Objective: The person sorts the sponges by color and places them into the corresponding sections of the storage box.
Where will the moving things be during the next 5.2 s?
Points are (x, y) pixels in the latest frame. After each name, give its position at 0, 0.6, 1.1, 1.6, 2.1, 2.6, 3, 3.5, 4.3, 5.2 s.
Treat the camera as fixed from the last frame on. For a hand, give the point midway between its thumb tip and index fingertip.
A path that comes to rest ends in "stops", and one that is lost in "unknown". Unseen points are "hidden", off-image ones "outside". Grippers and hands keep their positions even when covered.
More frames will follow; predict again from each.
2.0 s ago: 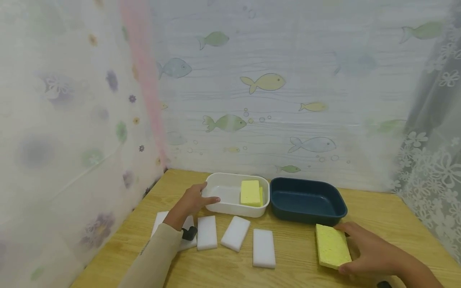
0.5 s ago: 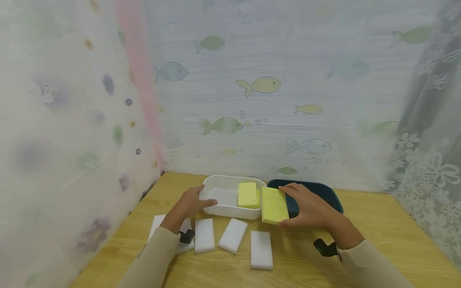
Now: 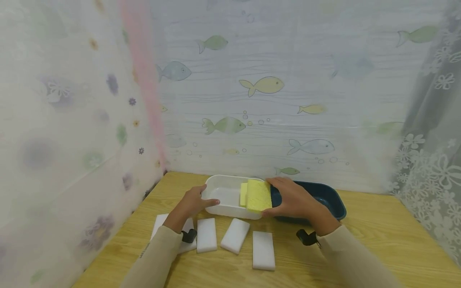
yellow sponge: (259, 195) (243, 191) (235, 186) (229, 187) (228, 188) (230, 196) stops
right hand: (262, 196) (246, 191) (238, 186) (230, 187) (229, 188) (229, 190) (232, 190) (253, 186) (314, 192) (321, 202)

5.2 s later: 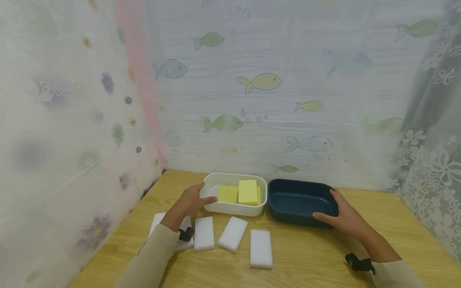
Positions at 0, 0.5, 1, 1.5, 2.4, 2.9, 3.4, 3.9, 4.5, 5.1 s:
white sponge: (261, 248) (261, 248) (261, 248) (261, 248) (261, 249) (268, 241) (277, 226) (283, 209) (286, 198) (288, 196)
left hand: (208, 189) (221, 189) (252, 209) (260, 239) (257, 248) (264, 241) (273, 225) (277, 208) (280, 197) (283, 193)

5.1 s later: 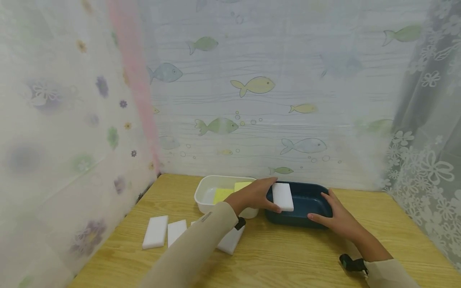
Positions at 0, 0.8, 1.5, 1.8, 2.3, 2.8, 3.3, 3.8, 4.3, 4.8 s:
white sponge: (283, 197) (282, 197) (277, 205) stops
white sponge: (230, 239) (230, 239) (230, 239) (230, 239) (230, 239) (230, 239) (230, 239) (231, 234) (236, 237) (243, 239)
left hand: (278, 194) (277, 194) (275, 194) (272, 196) (259, 200) (243, 208) (242, 222) (232, 230) (231, 237) (237, 238)

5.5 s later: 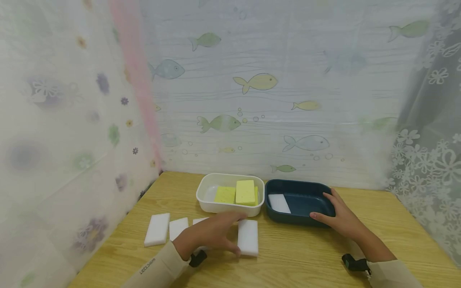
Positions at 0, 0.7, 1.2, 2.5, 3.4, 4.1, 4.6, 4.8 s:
white sponge: (248, 238) (259, 220) (267, 198) (279, 183) (281, 192) (278, 200) stops
left hand: (243, 234) (252, 217) (258, 196) (271, 182) (275, 190) (276, 192) (277, 194) (278, 195)

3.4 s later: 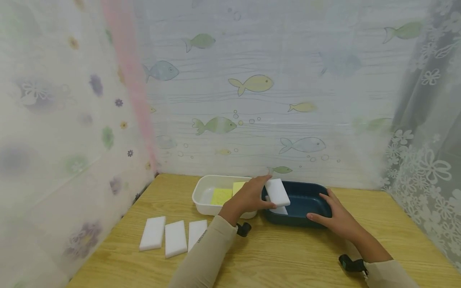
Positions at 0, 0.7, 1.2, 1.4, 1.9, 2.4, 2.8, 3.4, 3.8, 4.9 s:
white sponge: (277, 193) (274, 201) stops
left hand: (271, 191) (272, 192) (274, 194) (275, 196) (280, 199) (274, 198) (262, 206) (230, 212) (208, 210) (197, 231)

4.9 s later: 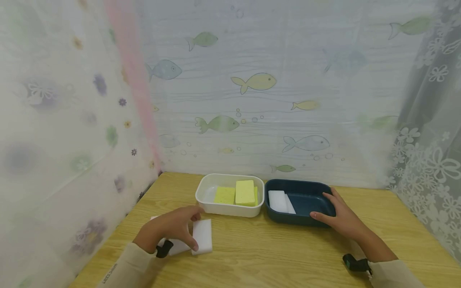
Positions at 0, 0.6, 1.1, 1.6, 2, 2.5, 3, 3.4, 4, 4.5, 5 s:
white sponge: (202, 236) (216, 241) (216, 240) (222, 241) (229, 238) (238, 230) (251, 218) (262, 215) (272, 206) (280, 198) (285, 199)
left hand: (200, 230) (214, 231) (211, 237) (216, 236) (222, 230) (230, 222) (243, 211) (253, 206) (264, 199) (271, 193) (274, 195)

